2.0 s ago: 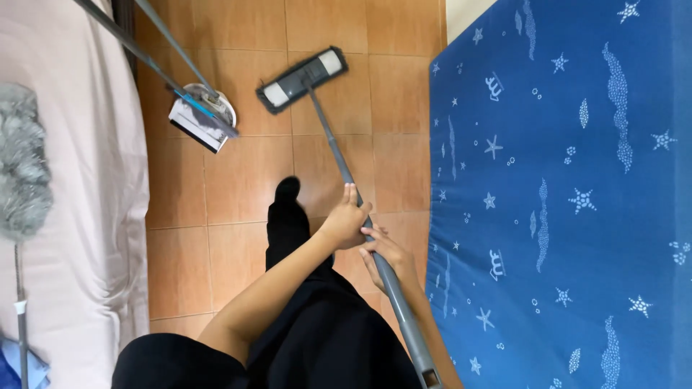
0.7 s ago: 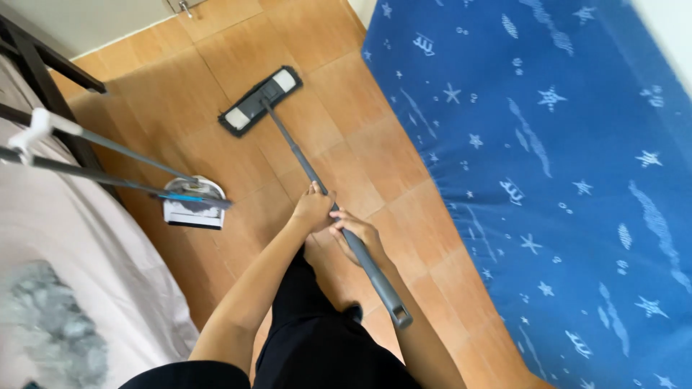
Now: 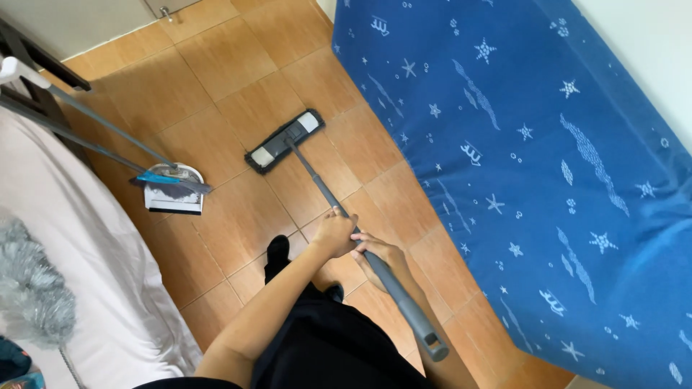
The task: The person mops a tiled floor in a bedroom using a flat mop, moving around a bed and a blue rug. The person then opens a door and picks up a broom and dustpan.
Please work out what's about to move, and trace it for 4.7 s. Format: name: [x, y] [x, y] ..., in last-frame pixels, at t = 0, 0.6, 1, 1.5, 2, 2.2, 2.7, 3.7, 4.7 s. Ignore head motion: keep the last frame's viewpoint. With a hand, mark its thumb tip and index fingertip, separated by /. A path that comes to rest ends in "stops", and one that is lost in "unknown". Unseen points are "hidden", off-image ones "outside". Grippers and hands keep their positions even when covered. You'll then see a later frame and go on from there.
grey flat mop: [322, 187] [271, 111] [248, 40] [256, 44] [314, 155] [343, 195] [351, 151] [335, 104] [397, 200]
left hand: [355, 245]/[350, 223] [286, 175]/[288, 163] [264, 111]/[270, 91] [275, 113]/[273, 82] [336, 219]/[336, 192] [367, 267]/[364, 239] [365, 212]/[364, 192] [341, 171]/[349, 146] [391, 257]/[396, 240]
right hand: [354, 253]/[358, 251] [272, 172]/[276, 171] [248, 89]/[251, 88] [255, 89]/[260, 87] [328, 222]/[333, 220] [364, 281]/[368, 283] [372, 207]/[374, 208] [345, 159]/[348, 159] [403, 268]/[406, 269]

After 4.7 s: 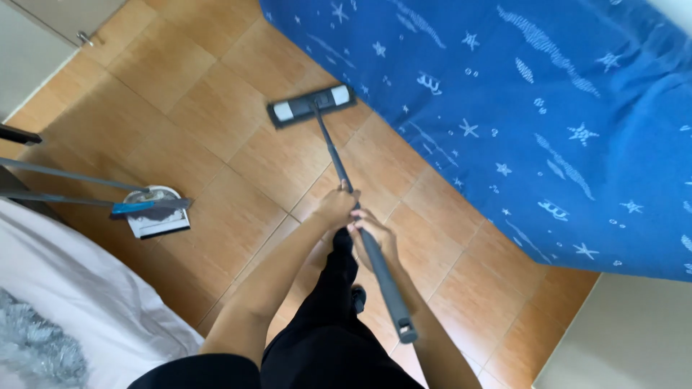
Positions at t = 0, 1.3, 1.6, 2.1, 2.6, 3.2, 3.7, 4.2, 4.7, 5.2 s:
grey flat mop: [335, 158] [403, 191] [414, 234] [346, 181] [287, 156] [379, 248] [403, 297] [312, 265] [346, 243] [402, 271]
left hand: [354, 217]/[355, 198] [454, 233]/[444, 220] [472, 264]/[461, 249] [405, 204]/[392, 192] [345, 180]/[331, 170] [449, 246]/[422, 241] [459, 282]/[431, 278] [361, 259]/[344, 252] [397, 222]/[389, 223] [449, 233]/[436, 235]
right hand: [351, 226]/[355, 227] [480, 252]/[484, 252] [515, 289]/[517, 287] [428, 215]/[429, 219] [354, 196]/[359, 196] [481, 284]/[485, 279] [501, 327]/[504, 323] [392, 300]/[392, 296] [437, 241]/[437, 237] [503, 239]/[501, 237]

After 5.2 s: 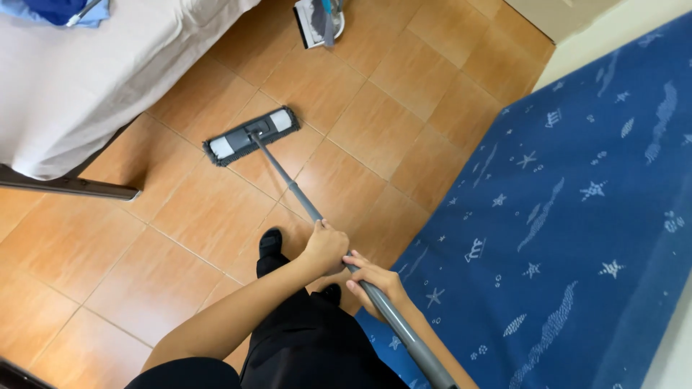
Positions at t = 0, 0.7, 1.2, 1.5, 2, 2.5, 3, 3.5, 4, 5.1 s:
grey flat mop: [301, 197] [209, 73] [230, 102] [263, 173] [262, 216] [174, 156] [179, 171] [251, 279] [222, 356] outside
left hand: [338, 255]/[334, 243] [245, 137]/[239, 118] [279, 165]/[276, 153] [326, 220]/[323, 209] [324, 250]/[315, 236] [234, 199]/[222, 185] [241, 210]/[231, 192] [321, 270]/[317, 266] [298, 335]/[289, 329] [54, 319]/[37, 318]
right hand: [351, 284]/[353, 281] [232, 142]/[235, 139] [273, 170]/[277, 168] [332, 238]/[333, 235] [329, 275]/[331, 274] [218, 218]/[222, 218] [227, 232]/[231, 228] [338, 310]/[339, 305] [315, 376]/[315, 373] [2, 377]/[4, 375]

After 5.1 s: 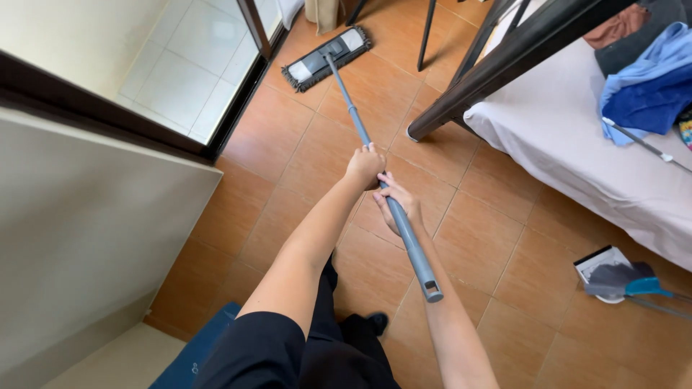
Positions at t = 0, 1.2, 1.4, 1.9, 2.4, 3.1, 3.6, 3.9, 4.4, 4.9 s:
grey flat mop: [358, 122] [389, 242] [360, 194] [309, 150] [318, 223] [347, 93] [358, 74] [368, 117] [376, 96] [404, 49]
left hand: [375, 176]/[373, 161] [406, 301]/[412, 291] [376, 255]/[382, 243] [319, 204]/[318, 195] [308, 290]/[316, 276] [334, 162]/[340, 154] [349, 146]/[356, 137] [361, 189]/[369, 177] [367, 163]/[368, 158] [390, 118]/[391, 114]
right hand: [375, 196]/[376, 197] [426, 348]/[428, 347] [381, 287]/[383, 285] [307, 233]/[309, 234] [291, 339]/[296, 337] [321, 167]/[324, 167] [336, 145]/[341, 145] [350, 197]/[352, 195] [359, 172]/[360, 170] [389, 112]/[393, 111]

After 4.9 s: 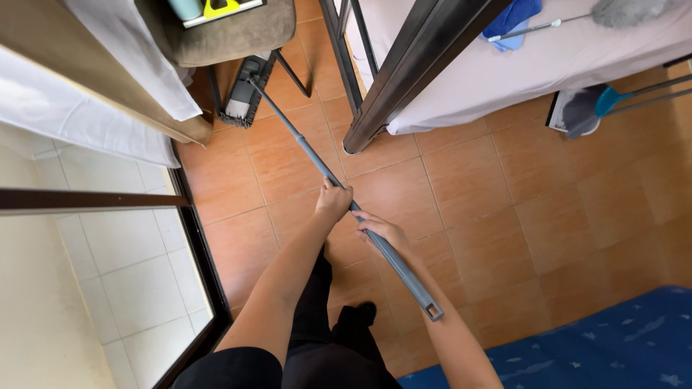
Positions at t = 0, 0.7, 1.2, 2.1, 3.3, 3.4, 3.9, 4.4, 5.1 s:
grey flat mop: [311, 153] [349, 285] outside [502, 317] [384, 354] [384, 338] [424, 261] [370, 248] [315, 265]
left hand: [346, 199]/[342, 193] [369, 292]/[360, 286] outside [463, 325]/[462, 322] [345, 359]/[347, 357] [340, 346]/[342, 343] [380, 254]/[388, 255] [326, 237]/[339, 248] [276, 250]/[283, 257]
right hand: [359, 231]/[361, 229] outside outside outside outside outside [356, 270]/[354, 273] [284, 244]/[275, 246] [203, 251]/[191, 249]

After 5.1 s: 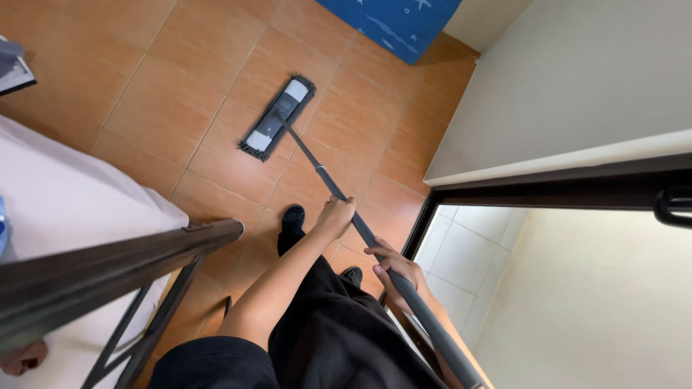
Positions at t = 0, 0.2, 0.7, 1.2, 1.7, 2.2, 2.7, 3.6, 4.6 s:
grey flat mop: [328, 179] [302, 151] [259, 66] [357, 174] [401, 191] [409, 114] [422, 190] [470, 87] [401, 187]
left hand: [347, 211]/[348, 202] [318, 187]/[320, 180] [274, 117]/[277, 104] [367, 222]/[369, 217] [394, 232]/[396, 228] [389, 148]/[396, 145] [401, 240]/[411, 225] [443, 135]/[450, 127] [402, 233]/[401, 228]
right hand: [375, 265]/[380, 273] [332, 237]/[335, 239] [263, 127]/[268, 129] [376, 280]/[377, 288] [414, 287]/[412, 296] [402, 171]/[401, 179] [427, 282]/[425, 286] [464, 136]/[462, 144] [451, 286]/[451, 296]

